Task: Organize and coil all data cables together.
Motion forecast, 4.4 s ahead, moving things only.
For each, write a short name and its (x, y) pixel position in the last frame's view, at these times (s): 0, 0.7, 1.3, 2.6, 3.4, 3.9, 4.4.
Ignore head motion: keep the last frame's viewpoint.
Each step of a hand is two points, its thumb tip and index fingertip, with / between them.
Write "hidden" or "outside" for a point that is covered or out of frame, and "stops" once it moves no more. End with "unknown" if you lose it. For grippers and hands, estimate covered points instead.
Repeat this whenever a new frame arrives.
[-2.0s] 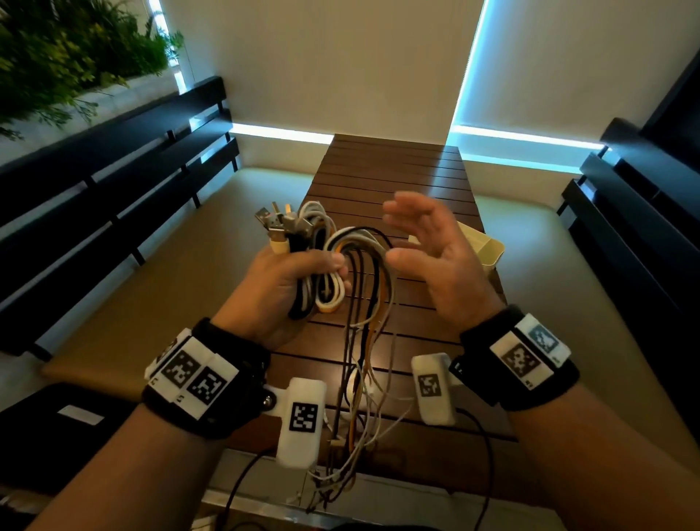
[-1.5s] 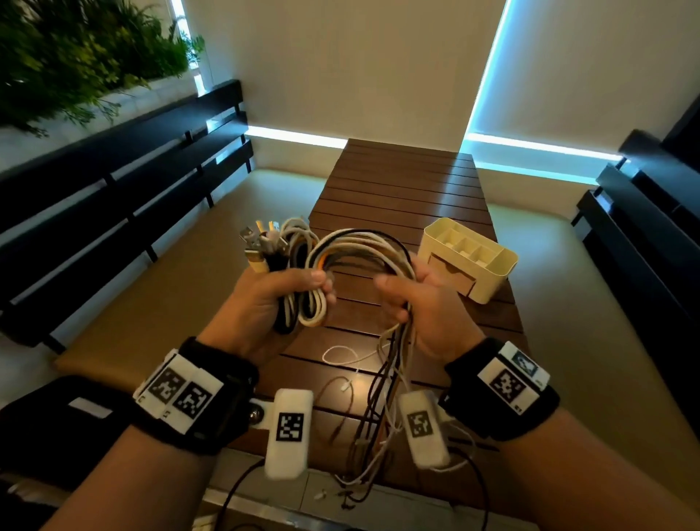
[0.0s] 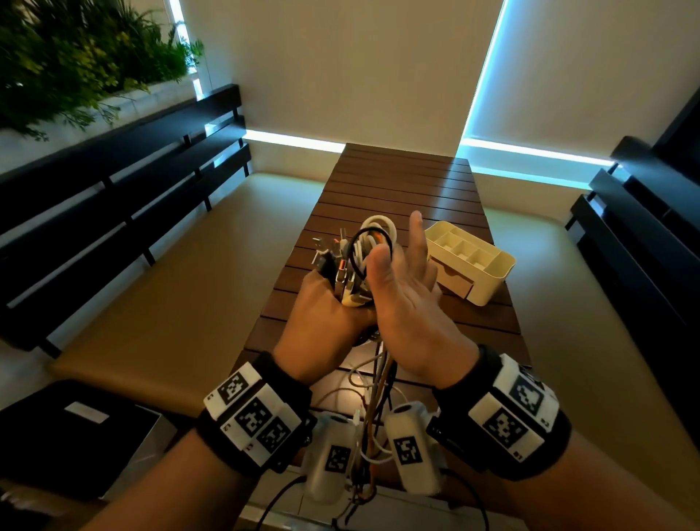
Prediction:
bundle of white, black and orange data cables: (361, 268) (359, 284) (364, 283) (320, 249) (319, 243) (291, 221) (275, 204)
left hand: (386, 301)/(391, 283) (380, 305)/(384, 278) (393, 295)/(396, 265) (339, 253)/(340, 250) (339, 246)/(339, 245) (314, 216)/(313, 218) (294, 194)/(294, 197)
right hand: (389, 261)/(361, 220) (376, 236)/(363, 201) (373, 236)/(360, 203) (397, 312)/(396, 317) (375, 301)/(372, 270) (341, 361)/(341, 355) (356, 400)/(376, 398)

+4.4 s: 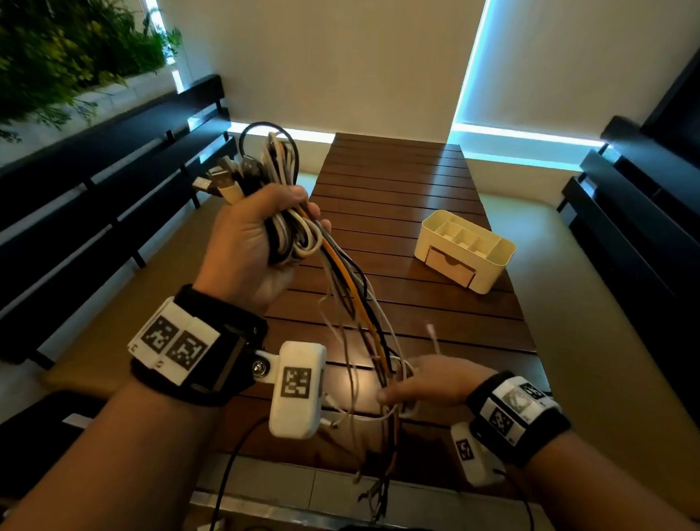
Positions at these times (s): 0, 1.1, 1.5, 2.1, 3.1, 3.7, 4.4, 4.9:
bundle of white, black and orange data cables: (279, 203) (266, 207) (264, 194) (283, 192) (355, 219) (302, 209) (280, 206) (326, 223)
left hand: (300, 191)/(300, 195) (284, 202)/(284, 207) (280, 186)/(279, 189) (300, 187)/(300, 190) (376, 220)/(377, 225) (325, 197)/(330, 198) (291, 179)/(301, 185) (342, 210)/(349, 222)
right hand: (372, 400)/(389, 396) (395, 299)/(403, 329) (417, 309)/(413, 326) (385, 350)/(419, 273) (361, 318)/(364, 267) (354, 344)/(372, 355) (411, 326)/(416, 326) (358, 335)/(368, 240)

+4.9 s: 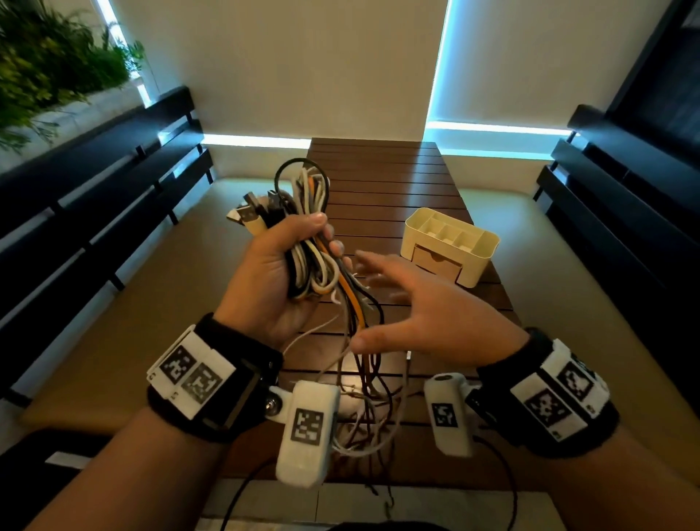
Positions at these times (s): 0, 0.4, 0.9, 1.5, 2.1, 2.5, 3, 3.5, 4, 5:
bundle of white, black and orange data cables: (308, 232) (305, 228) (258, 231) (308, 318) (339, 337) (337, 331) (343, 307) (361, 317) (373, 303) (406, 305)
left hand: (324, 218)/(332, 229) (319, 209)/(333, 218) (267, 207)/(283, 203) (319, 325)/(341, 303) (353, 350)/(375, 321) (354, 341)/(373, 310) (358, 317)/(368, 294) (384, 328)/(394, 288) (391, 312)/(407, 276) (435, 317)/(443, 288)
right hand: (351, 345)/(353, 245) (330, 347)/(341, 336) (350, 356)/(362, 353) (381, 297)/(371, 293) (363, 305)/(352, 297) (360, 302)/(350, 293) (379, 276)/(355, 246) (369, 271)/(348, 243) (399, 299)/(389, 295) (429, 290)/(421, 280)

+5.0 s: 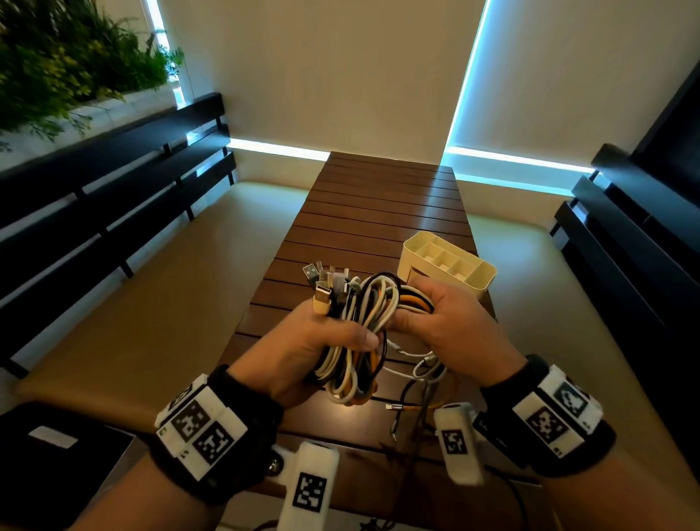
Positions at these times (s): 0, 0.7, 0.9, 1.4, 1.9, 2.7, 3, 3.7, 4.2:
bundle of white, black and orange data cables: (359, 328) (338, 306) (333, 300) (305, 274) (342, 318) (274, 287) (325, 310) (357, 305) (362, 311)
left hand: (380, 345)/(396, 317) (372, 317)/(379, 293) (361, 304)/(365, 290) (321, 275)/(327, 270) (361, 326)/(382, 302) (283, 294)/(304, 276) (345, 320)/(362, 291) (374, 310)/(372, 274) (383, 326)/(384, 294)
right hand: (382, 316)/(385, 305) (394, 350)/(398, 347) (402, 370)/(402, 335) (416, 382)/(421, 331) (377, 319)/(364, 227) (366, 288)/(359, 301) (400, 260)/(369, 292) (377, 270)/(354, 280) (386, 267)/(368, 239)

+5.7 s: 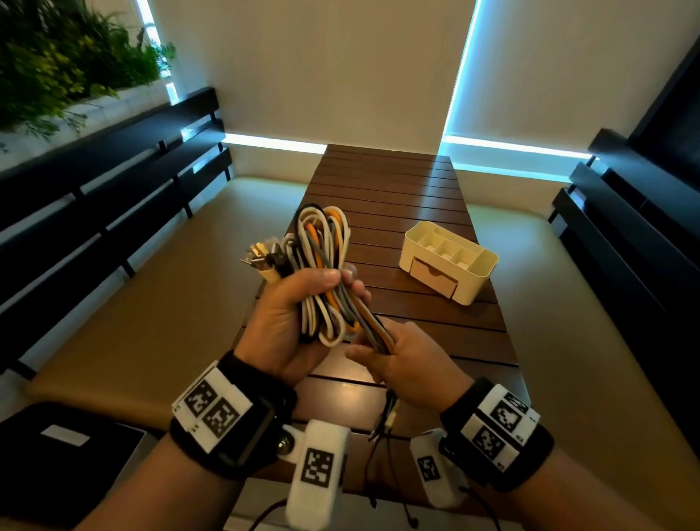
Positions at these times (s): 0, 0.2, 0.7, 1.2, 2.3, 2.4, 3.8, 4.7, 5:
bundle of white, black and orange data cables: (320, 274) (320, 272) (323, 271) (310, 277) (341, 292) (343, 294) (349, 300) (348, 302) (334, 308)
left hand: (341, 280)/(346, 275) (338, 277)/(345, 273) (343, 277)/(347, 266) (327, 279)/(334, 277) (345, 293)/(365, 275) (346, 295)/(368, 276) (356, 302)/(377, 279) (363, 306)/(377, 273) (348, 313)/(363, 287)
right hand: (346, 347)/(352, 352) (340, 364)/(351, 343) (372, 292)/(359, 284) (360, 286)/(341, 301) (377, 288)/(401, 234) (375, 277)/(405, 228) (387, 258)/(360, 276) (359, 285)/(343, 280) (353, 288)/(353, 269)

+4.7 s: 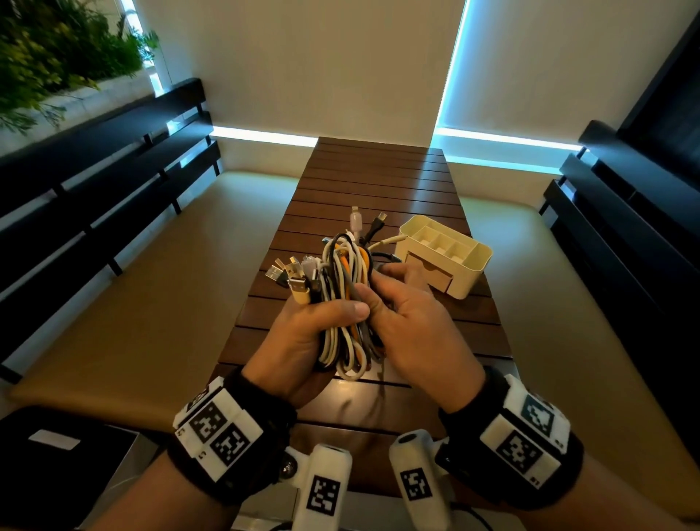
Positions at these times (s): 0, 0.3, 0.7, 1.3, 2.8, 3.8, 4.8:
bundle of white, black and orange data cables: (346, 302) (332, 309) (308, 316) (280, 306) (317, 297) (358, 294) (351, 280)
left hand: (361, 307)/(375, 272) (346, 314)/(360, 286) (320, 332)/(341, 301) (281, 313)/(311, 289) (326, 307)/(335, 272) (382, 305)/(386, 283) (368, 280)/(375, 252)
right hand: (356, 285)/(339, 279) (351, 288)/(349, 268) (332, 318)/(329, 201) (319, 291)/(315, 281) (361, 263)/(355, 258) (382, 208)/(341, 227) (374, 251)/(356, 226)

